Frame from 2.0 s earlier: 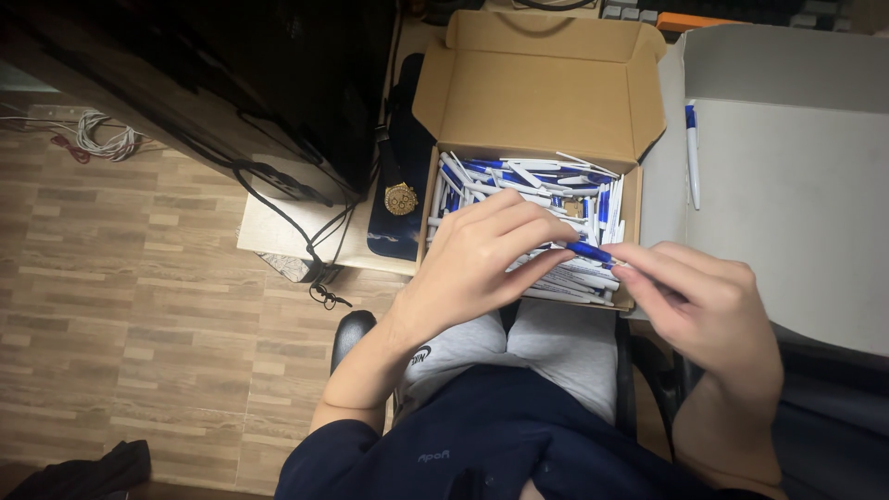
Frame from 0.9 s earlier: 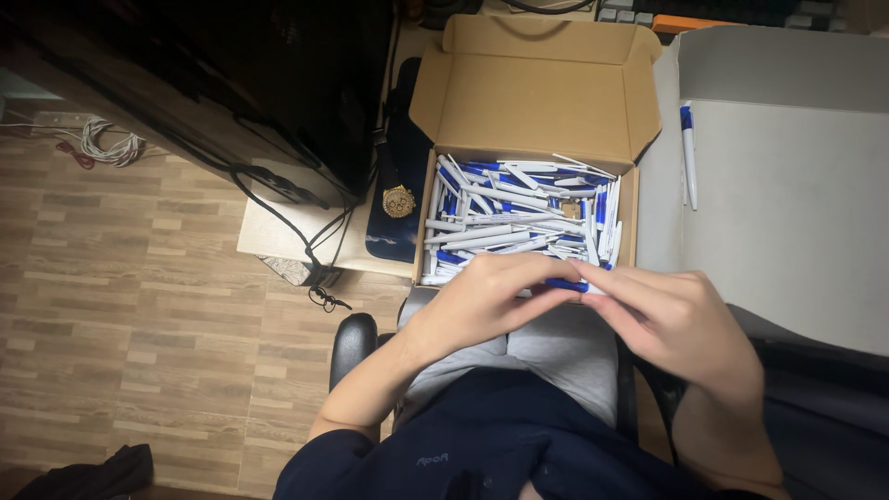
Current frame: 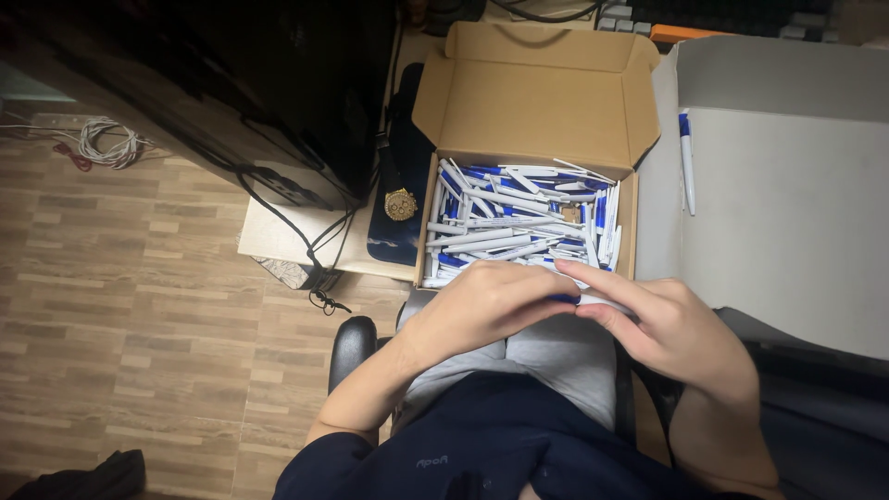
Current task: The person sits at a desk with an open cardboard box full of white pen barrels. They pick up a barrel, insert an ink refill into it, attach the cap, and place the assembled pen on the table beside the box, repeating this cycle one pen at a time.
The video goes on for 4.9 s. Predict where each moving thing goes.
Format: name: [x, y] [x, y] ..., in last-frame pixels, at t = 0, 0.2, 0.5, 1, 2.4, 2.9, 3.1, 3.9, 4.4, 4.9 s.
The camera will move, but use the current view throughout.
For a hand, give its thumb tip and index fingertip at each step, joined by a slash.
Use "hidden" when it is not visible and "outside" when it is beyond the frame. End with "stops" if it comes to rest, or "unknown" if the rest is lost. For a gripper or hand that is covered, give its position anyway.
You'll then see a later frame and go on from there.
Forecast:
left hand: [568, 310]/[573, 296] [564, 317]/[581, 301] [565, 318]/[571, 298] [566, 328]/[571, 305] [552, 306]/[562, 275] [558, 312]/[563, 285] [559, 314]/[563, 290] [551, 311]/[554, 287] [557, 317]/[561, 286] [561, 321]/[564, 292]
right hand: [584, 314]/[562, 267] [585, 321]/[562, 270] [587, 327]/[569, 272] [669, 331]/[613, 286] [672, 297]/[679, 286] [685, 297]/[673, 293] [687, 289]/[672, 318] [654, 301]/[663, 293] [654, 306]/[662, 292] [664, 309]/[661, 308]

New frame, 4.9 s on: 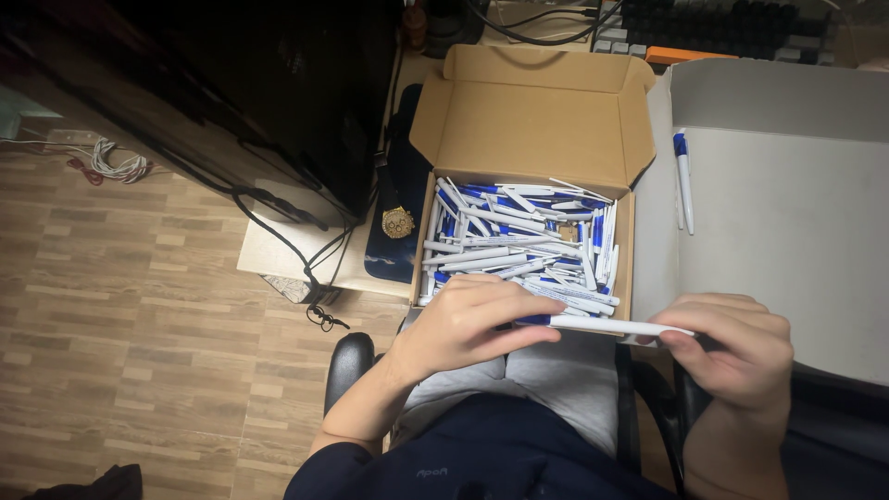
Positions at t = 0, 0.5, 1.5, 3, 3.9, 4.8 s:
left hand: [556, 340]/[559, 311] [556, 336]/[558, 312] [551, 343]/[553, 312] [536, 331]/[539, 302] stops
right hand: [662, 329]/[659, 328] [671, 339]/[648, 340] [654, 339]/[654, 322] [664, 314]/[673, 313] [654, 322]/[664, 313] [658, 332]/[660, 326]

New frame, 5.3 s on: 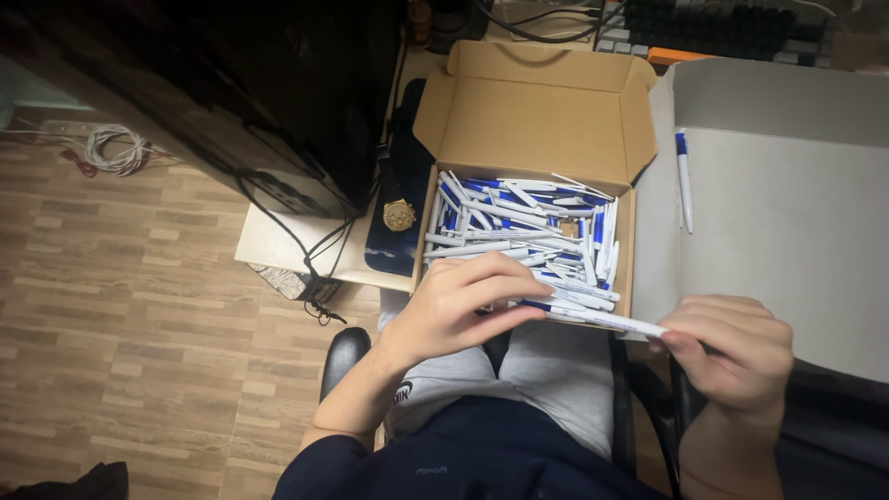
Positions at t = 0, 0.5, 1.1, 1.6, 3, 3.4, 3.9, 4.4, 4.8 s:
white pen with blue cap: [601, 318] [597, 317] [614, 338] [607, 380] [735, 160] [690, 165] [668, 170] stops
left hand: [542, 315]/[546, 292] [543, 321]/[544, 295] [559, 331]/[548, 309] [585, 373]/[584, 336] outside/[453, 482] [441, 490]/[459, 488] [521, 373]/[528, 371] [501, 312]/[505, 305] [499, 313]/[502, 308]
right hand: [663, 329]/[664, 342] [625, 343]/[629, 309] [624, 342]/[620, 322] [597, 407]/[588, 343] [742, 178]/[741, 126] [707, 182]/[701, 142] [713, 163]/[704, 134] [677, 154]/[666, 166] [588, 220]/[599, 230]

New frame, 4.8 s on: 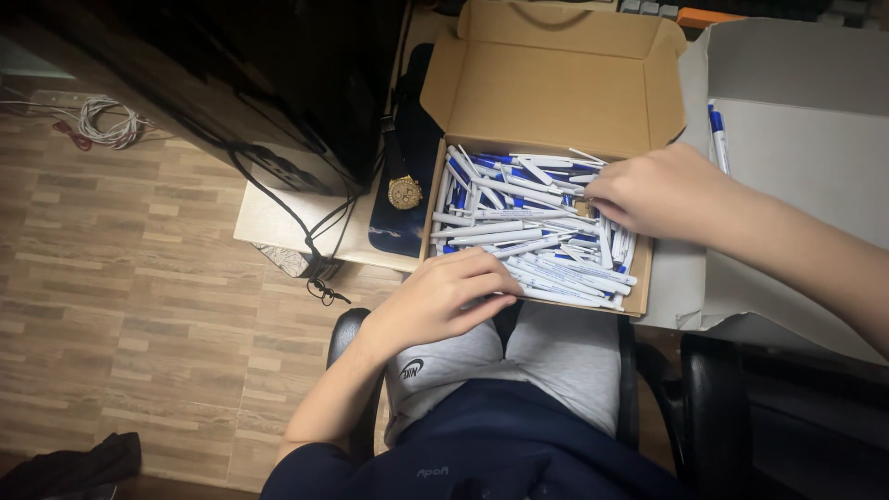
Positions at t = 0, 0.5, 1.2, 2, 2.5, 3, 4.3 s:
left hand: [513, 300]/[516, 294] [513, 301]/[513, 304] [514, 301]/[511, 305] [513, 305]/[509, 308] [513, 305]/[512, 307] [508, 309]/[512, 304] [557, 194]/[561, 194]
right hand: [606, 201]/[617, 211] [593, 202]/[601, 206] [589, 194]/[597, 196] [590, 189]/[580, 188] [582, 205]/[577, 199] [612, 191]/[606, 188] [661, 267]/[669, 255]

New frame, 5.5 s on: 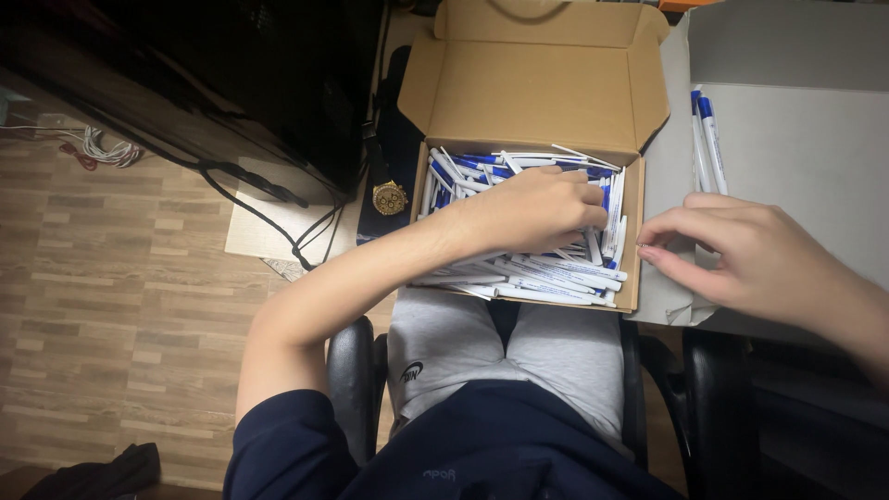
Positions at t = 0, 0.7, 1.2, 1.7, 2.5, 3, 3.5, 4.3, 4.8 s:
tiny metal spring: hidden hidden [639, 242] [649, 230] [638, 244] [637, 248] [638, 250] [625, 240] [618, 245]
left hand: [577, 225]/[584, 227] [562, 140]/[577, 139] [545, 138]/[559, 141] [525, 153]/[526, 159] [465, 209]/[463, 203] [494, 208]/[487, 202] [510, 199]/[499, 203] [484, 209]/[481, 212] [493, 217]/[489, 220]
right hand: [651, 258]/[644, 247] [649, 258]/[639, 247] [649, 255]/[639, 244] [658, 246]/[650, 238] [645, 260]/[637, 250] [645, 265]/[634, 254] [645, 265]/[634, 256] [636, 258]/[632, 246] [629, 264]/[621, 246]

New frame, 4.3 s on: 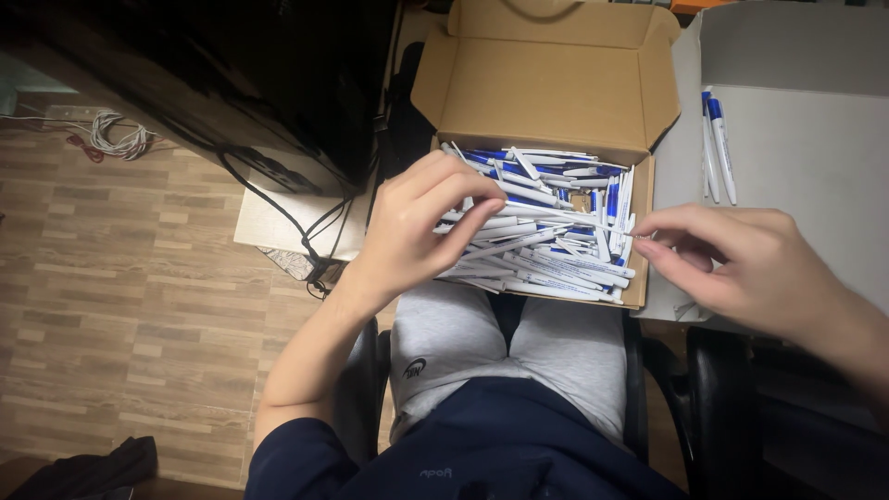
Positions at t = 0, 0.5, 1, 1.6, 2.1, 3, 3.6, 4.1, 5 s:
thin white ink refill: [558, 217] [566, 224] [570, 260] [575, 287] [501, 262] [497, 251] [512, 274] [535, 298] [566, 297]
white pen barrel: hidden hidden hidden hidden [520, 191] [518, 191] [589, 194] [640, 307] [638, 321]
left hand: [499, 197]/[495, 201] [507, 206]/[503, 209] [555, 270]/[556, 261] [577, 291]/[581, 282] [518, 261]/[512, 262] [506, 248]/[510, 247] [538, 276]/[537, 274] [565, 303]/[564, 295] [561, 296]/[561, 282]
right hand: [646, 253]/[642, 241] [639, 259]/[632, 240] [610, 265]/[604, 259] [588, 300]/[589, 287] [611, 244]/[604, 247] [566, 205]/[565, 199] [619, 202]/[606, 175] [659, 310]/[644, 289] [625, 315]/[623, 293]

